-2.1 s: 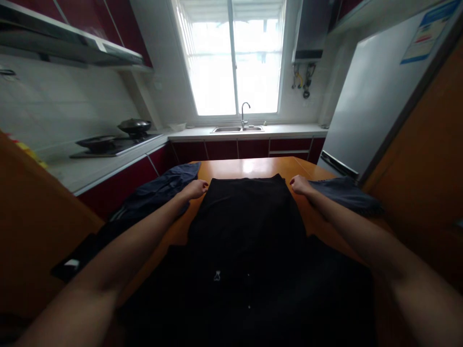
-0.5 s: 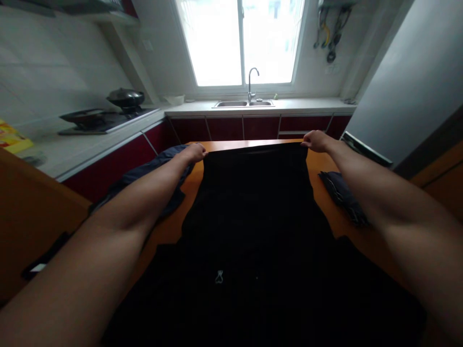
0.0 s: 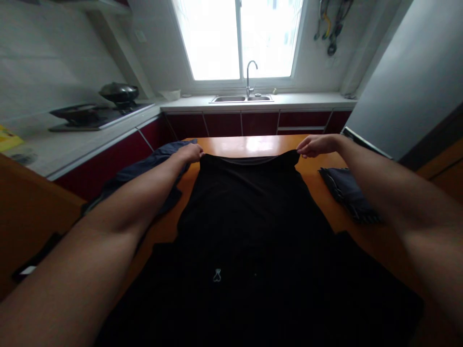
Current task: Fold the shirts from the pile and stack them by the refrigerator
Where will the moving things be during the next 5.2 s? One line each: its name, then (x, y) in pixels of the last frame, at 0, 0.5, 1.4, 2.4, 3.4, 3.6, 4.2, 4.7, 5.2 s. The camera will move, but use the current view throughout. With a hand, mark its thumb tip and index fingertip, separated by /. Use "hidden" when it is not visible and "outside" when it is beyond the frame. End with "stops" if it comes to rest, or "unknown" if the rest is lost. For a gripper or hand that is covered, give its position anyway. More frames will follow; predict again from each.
black polo shirt: (253, 251) (255, 243) (259, 226) (257, 228) (253, 229) (260, 237) (262, 268) (259, 258) (258, 261)
left hand: (204, 157)/(202, 159) (198, 139)/(197, 143) unknown
right hand: (296, 154)/(301, 155) (309, 141)/(317, 136) (294, 133)/(299, 130) (380, 299)/(355, 287) (362, 240)/(362, 239) (398, 252)/(397, 257) (359, 261)/(348, 244) (318, 185)/(314, 184) (298, 163)/(301, 162)

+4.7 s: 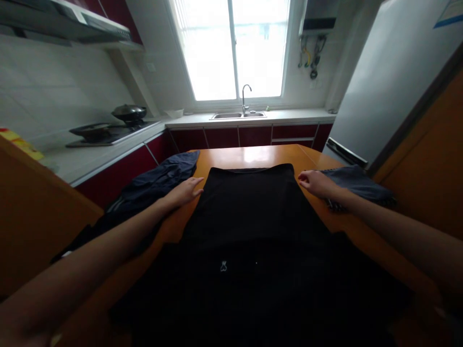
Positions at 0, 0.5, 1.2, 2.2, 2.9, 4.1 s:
left hand: (203, 190)/(204, 178) (218, 169)/(212, 169) (214, 162)/(210, 166) (210, 166)/(205, 168) (237, 172)/(235, 166) (235, 173)/(232, 168)
right hand: (299, 182)/(297, 182) (286, 167)/(289, 166) (287, 149)/(289, 154) (290, 161)/(292, 157) (268, 167)/(270, 163) (290, 187)/(298, 184)

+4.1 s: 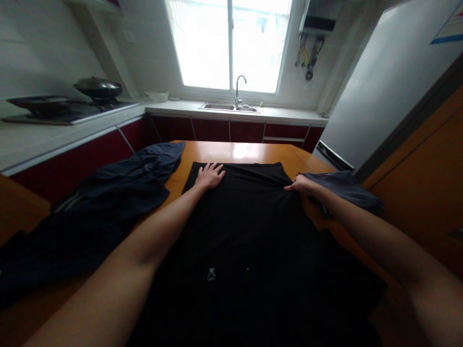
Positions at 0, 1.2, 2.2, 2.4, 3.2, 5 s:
left hand: (225, 171)/(222, 165) (290, 213)/(285, 204) (263, 251)/(269, 235) (269, 256)/(274, 238) (263, 237)/(267, 223) (201, 162)/(200, 161)
right hand: (283, 190)/(292, 188) (338, 273)/(334, 254) (298, 257)/(299, 260) (301, 254)/(299, 260) (329, 277)/(332, 286) (286, 158)/(286, 156)

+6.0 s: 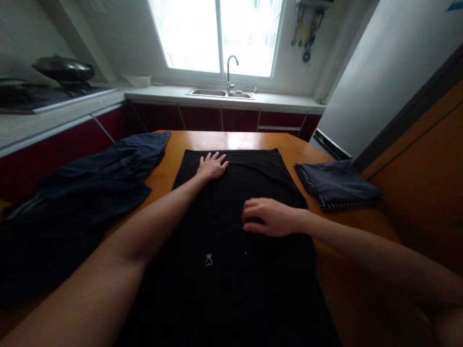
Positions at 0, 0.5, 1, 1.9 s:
black polo shirt: (239, 229) (241, 225) (241, 227) (241, 242)
left hand: (229, 161)/(225, 155) (229, 160)/(225, 154) (235, 190)/(240, 184) outside
right hand: (246, 223)/(248, 220) (336, 249)/(354, 261) (354, 259)/(344, 256) outside

